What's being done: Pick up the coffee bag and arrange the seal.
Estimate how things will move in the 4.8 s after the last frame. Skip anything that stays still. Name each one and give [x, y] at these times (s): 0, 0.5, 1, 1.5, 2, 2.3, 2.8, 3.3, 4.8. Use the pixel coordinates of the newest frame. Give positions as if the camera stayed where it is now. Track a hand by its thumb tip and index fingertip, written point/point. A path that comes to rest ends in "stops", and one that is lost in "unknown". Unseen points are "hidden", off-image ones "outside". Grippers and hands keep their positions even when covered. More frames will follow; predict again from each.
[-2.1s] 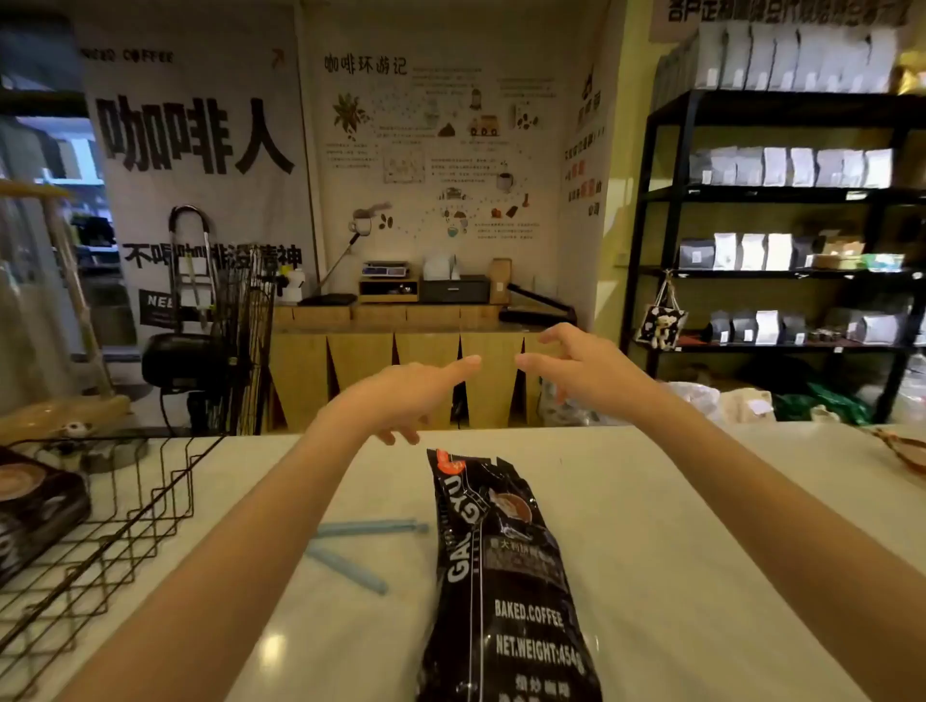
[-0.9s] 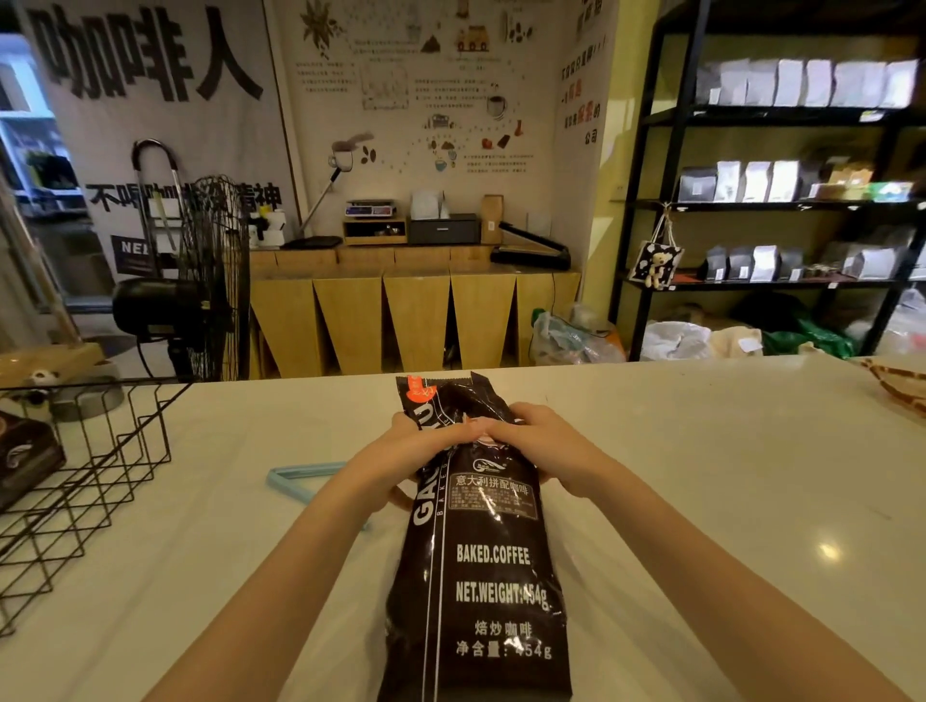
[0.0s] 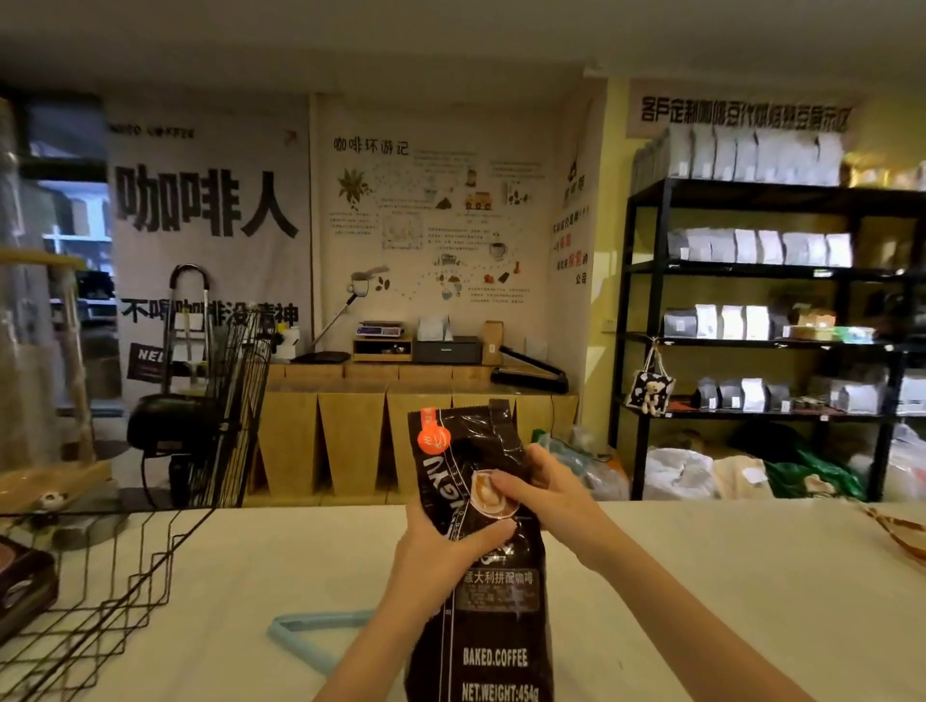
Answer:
dark brown coffee bag: [482, 572] [485, 600] [494, 600] [524, 605] [516, 599] [520, 595] [522, 599] [522, 595] [516, 591]
left hand: [514, 521]/[443, 475] [524, 535]/[463, 490] [528, 555]/[484, 518] [538, 535]/[514, 511] [486, 515]/[500, 514] [496, 521]/[505, 512] [537, 513]/[527, 504] [531, 513]/[520, 502] [497, 456]/[504, 459]
right hand: [490, 478]/[492, 457] [405, 487]/[393, 407] [395, 502]/[450, 478] [422, 428]/[479, 457] [402, 441]/[443, 444] [454, 405]/[474, 420] [449, 385]/[477, 423] [447, 377]/[472, 399] [564, 441]/[547, 475]

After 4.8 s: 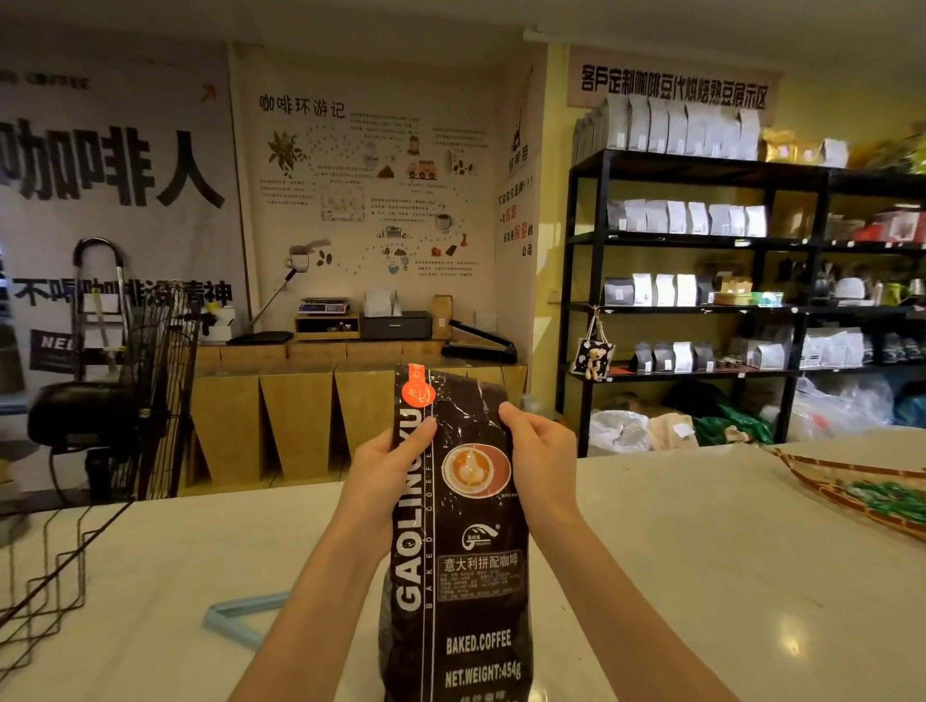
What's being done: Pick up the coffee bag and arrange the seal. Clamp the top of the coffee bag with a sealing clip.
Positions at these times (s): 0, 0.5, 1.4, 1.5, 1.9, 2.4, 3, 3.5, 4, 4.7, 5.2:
dark brown coffee bag: [457, 550] [452, 545] [453, 561] [454, 563] [454, 570] [455, 573] [456, 576] [461, 583] [460, 593] stops
light blue sealing clip: [253, 614] [253, 614] [253, 614] [253, 614] [253, 614] [253, 614] [253, 614] [253, 614] [253, 614] [270, 627] [285, 488]
left hand: [437, 421]/[445, 424] [420, 415]/[435, 412] [425, 446]/[421, 385] [422, 447]/[420, 396] [425, 447]/[429, 420] [428, 436]/[429, 423] [435, 425]/[448, 437] [439, 430]/[445, 446] [406, 417]/[436, 442] [227, 655]/[252, 619] [247, 507]/[258, 489]
right hand: [504, 403]/[489, 437] [498, 397]/[471, 419] [483, 440]/[477, 405] [482, 442]/[476, 405] [485, 440]/[477, 411] [485, 432]/[482, 423] [483, 437]/[470, 430] [472, 439]/[468, 437] stops

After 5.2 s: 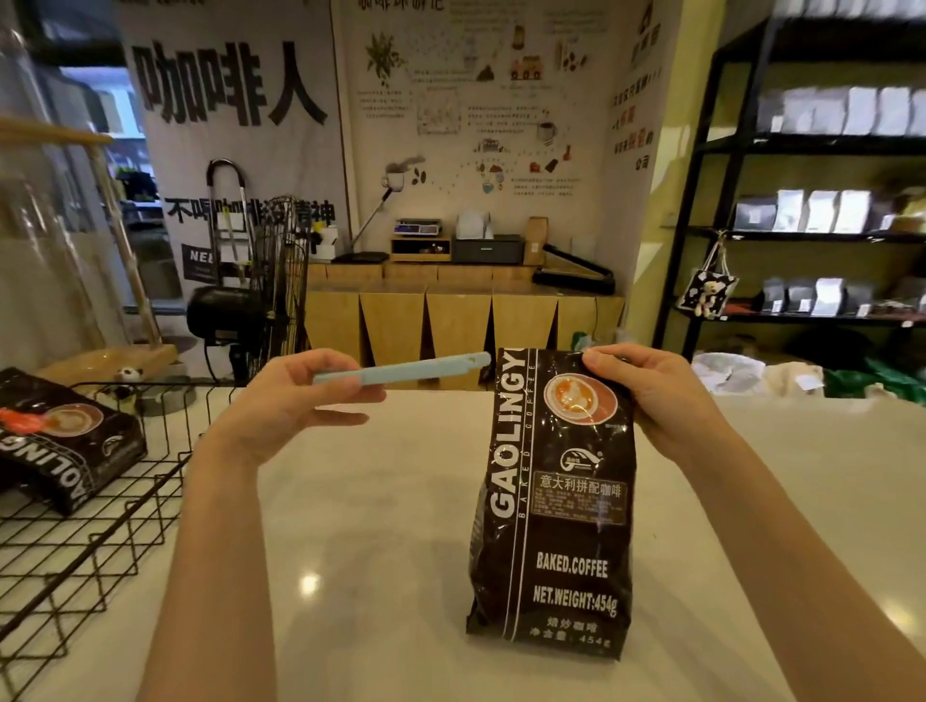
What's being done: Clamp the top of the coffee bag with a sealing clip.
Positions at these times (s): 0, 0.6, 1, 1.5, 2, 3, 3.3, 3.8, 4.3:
light blue sealing clip: [402, 372] [472, 352] [567, 364] [576, 363] [574, 368] [568, 366] [579, 368] [615, 368] [592, 368]
left hand: [364, 391]/[371, 379] [444, 370]/[444, 360] [526, 376]/[530, 339] [527, 384]/[537, 365] [527, 386]/[534, 370] [518, 379]/[523, 363] [529, 369]/[534, 319] [617, 376]/[613, 357] [613, 374]/[606, 360]
right hand: [582, 355]/[577, 357] [579, 354]/[576, 356] [579, 353]/[574, 354] [597, 335]/[574, 357] [609, 356]/[569, 325] [610, 378]/[590, 371] [609, 375]/[593, 368] [622, 376]/[597, 360] [610, 378]/[609, 361]

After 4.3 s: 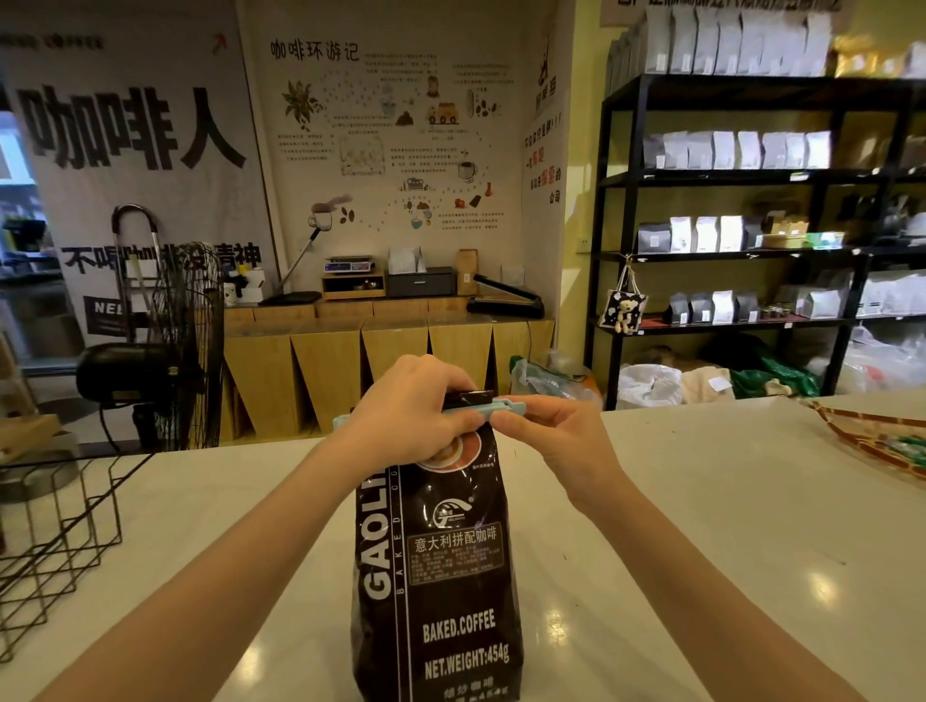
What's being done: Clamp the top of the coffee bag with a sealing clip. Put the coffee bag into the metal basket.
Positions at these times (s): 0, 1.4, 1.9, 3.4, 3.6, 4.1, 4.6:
dark brown coffee bag: [434, 547] [423, 555] [185, 470] outside outside outside outside
light blue sealing clip: [451, 412] [408, 422] [126, 321] outside outside outside outside
left hand: [492, 411]/[490, 397] [423, 543]/[406, 495] [181, 460]/[164, 421] outside outside outside outside
right hand: [491, 414]/[487, 399] [470, 520]/[442, 520] [271, 412]/[258, 421] outside outside outside outside

